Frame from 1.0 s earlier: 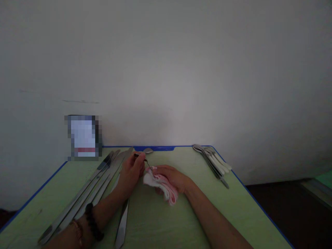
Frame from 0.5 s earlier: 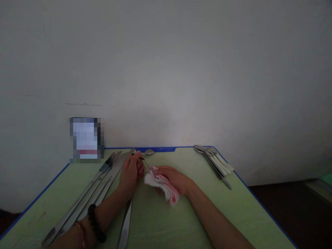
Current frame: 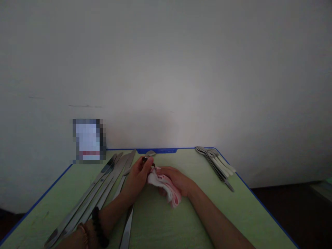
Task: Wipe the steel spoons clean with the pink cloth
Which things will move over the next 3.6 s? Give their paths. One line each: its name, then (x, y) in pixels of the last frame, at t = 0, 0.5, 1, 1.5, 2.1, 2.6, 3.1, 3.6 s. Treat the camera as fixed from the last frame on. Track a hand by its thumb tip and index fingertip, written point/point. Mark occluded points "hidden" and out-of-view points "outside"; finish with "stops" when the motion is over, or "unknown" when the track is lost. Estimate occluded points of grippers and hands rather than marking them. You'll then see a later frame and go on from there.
steel spoon: (153, 165) (153, 165) (153, 166) (150, 164) (143, 158) (143, 154) (162, 170) (161, 165)
pink and white cloth: (165, 185) (165, 185) (165, 185) (166, 187) (165, 188) (165, 184) (173, 156) (160, 157)
left hand: (153, 157)/(151, 165) (153, 158)/(152, 166) (151, 157)/(149, 164) (142, 153)/(145, 150) (144, 153)/(147, 157) (152, 156)/(152, 160) (166, 175)/(163, 182) (162, 168)/(160, 178)
right hand: (156, 169)/(152, 174) (156, 168)/(154, 175) (155, 169)/(152, 174) (155, 171)/(153, 175) (155, 169)/(152, 176) (156, 166)/(152, 171) (182, 149)/(175, 147) (163, 162)/(161, 159)

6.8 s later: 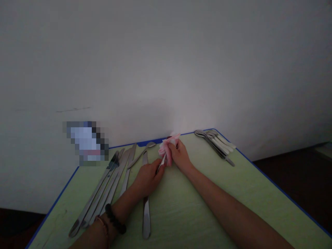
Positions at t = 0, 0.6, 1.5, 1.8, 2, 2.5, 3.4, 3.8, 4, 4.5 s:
pink and white cloth: (168, 147) (169, 146) (170, 144) (171, 145) (171, 142) (168, 144) (170, 141) (168, 143) (169, 145) (168, 146)
left hand: (164, 166)/(164, 171) (165, 165)/(165, 170) (163, 165)/(161, 174) (164, 165)/(161, 174) (162, 163)/(162, 173) (161, 163)/(161, 172) (164, 166)/(163, 175) (165, 167)/(162, 177) stops

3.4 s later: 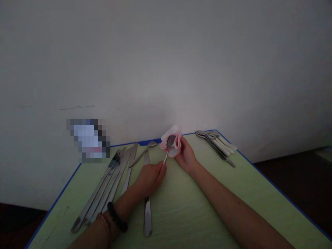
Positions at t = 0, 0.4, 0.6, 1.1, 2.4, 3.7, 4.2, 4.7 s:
pink and white cloth: (172, 140) (170, 143) (170, 145) (170, 146) (169, 148) (172, 143) stops
left hand: (166, 165)/(164, 174) (166, 167)/(163, 177) (167, 167)/(163, 177) (166, 168)/(163, 177) (168, 166)/(164, 175) (168, 168)/(160, 183) stops
right hand: (178, 135)/(173, 135) (169, 140)/(167, 142) (169, 141)/(168, 143) (168, 145)/(167, 141) (167, 143)/(164, 146) (169, 140)/(169, 141) (172, 138)/(169, 145) (169, 142)/(167, 144)

